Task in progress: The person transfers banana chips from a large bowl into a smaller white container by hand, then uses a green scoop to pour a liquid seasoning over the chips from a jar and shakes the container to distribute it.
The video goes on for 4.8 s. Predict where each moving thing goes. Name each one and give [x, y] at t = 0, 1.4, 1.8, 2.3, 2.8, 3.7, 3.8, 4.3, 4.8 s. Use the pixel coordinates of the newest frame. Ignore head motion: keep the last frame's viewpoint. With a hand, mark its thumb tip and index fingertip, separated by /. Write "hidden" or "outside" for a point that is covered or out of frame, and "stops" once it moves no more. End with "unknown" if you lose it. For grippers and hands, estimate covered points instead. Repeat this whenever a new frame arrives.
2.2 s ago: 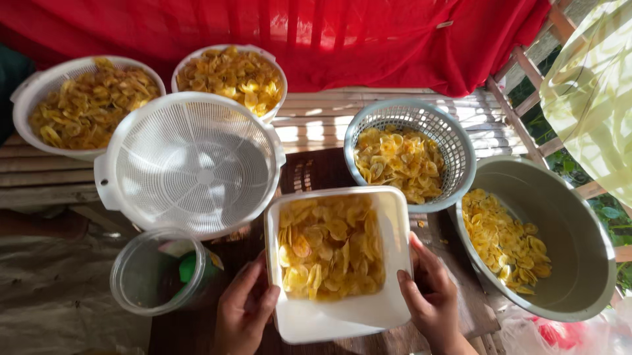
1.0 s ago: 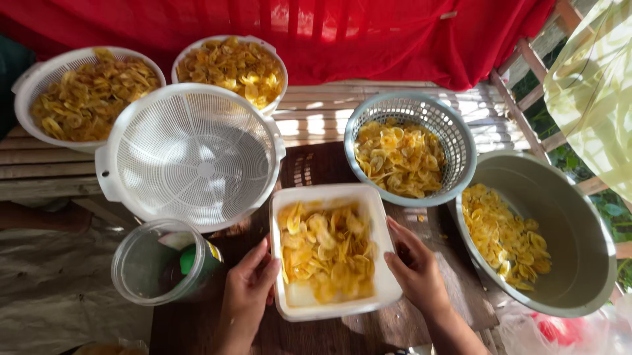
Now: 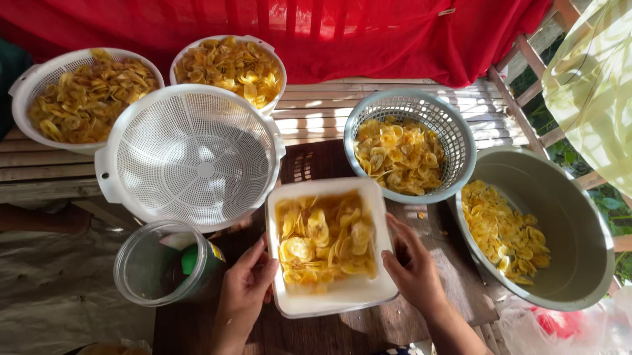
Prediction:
white square plastic container of banana chips: [330, 247] [332, 243] [325, 237] [326, 234] [329, 235] [328, 248] [328, 243] [327, 253] [331, 243]
left hand: [275, 266]/[269, 238] [273, 265]/[264, 232] [269, 259]/[262, 227] [271, 260]/[260, 228] [271, 260]/[263, 228] [275, 267]/[267, 236] [273, 259]/[264, 229] stops
right hand: [387, 259]/[394, 225] [386, 248]/[393, 213] [384, 251]/[392, 216] [384, 249]/[392, 214] [386, 243]/[394, 210] [383, 247]/[389, 212] [383, 243]/[393, 209] [384, 253]/[394, 219] [388, 245]/[399, 209]

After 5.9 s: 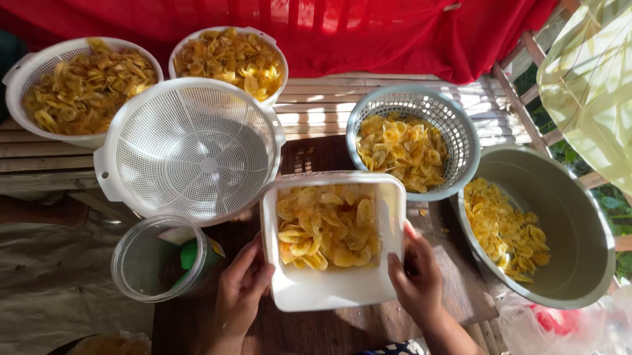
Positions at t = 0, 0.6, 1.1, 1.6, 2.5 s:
white square plastic container of banana chips: [334, 241] [328, 251] [326, 252] [326, 248] [496, 78]
left hand: [272, 268]/[264, 235] [275, 267]/[270, 240] [276, 267]/[270, 237] [272, 270]/[265, 242] [373, 167]/[360, 155]
right hand: [389, 255]/[400, 220] [384, 257]/[393, 224] [385, 260]/[394, 226] [385, 265]/[394, 228] [516, 120]/[521, 81]

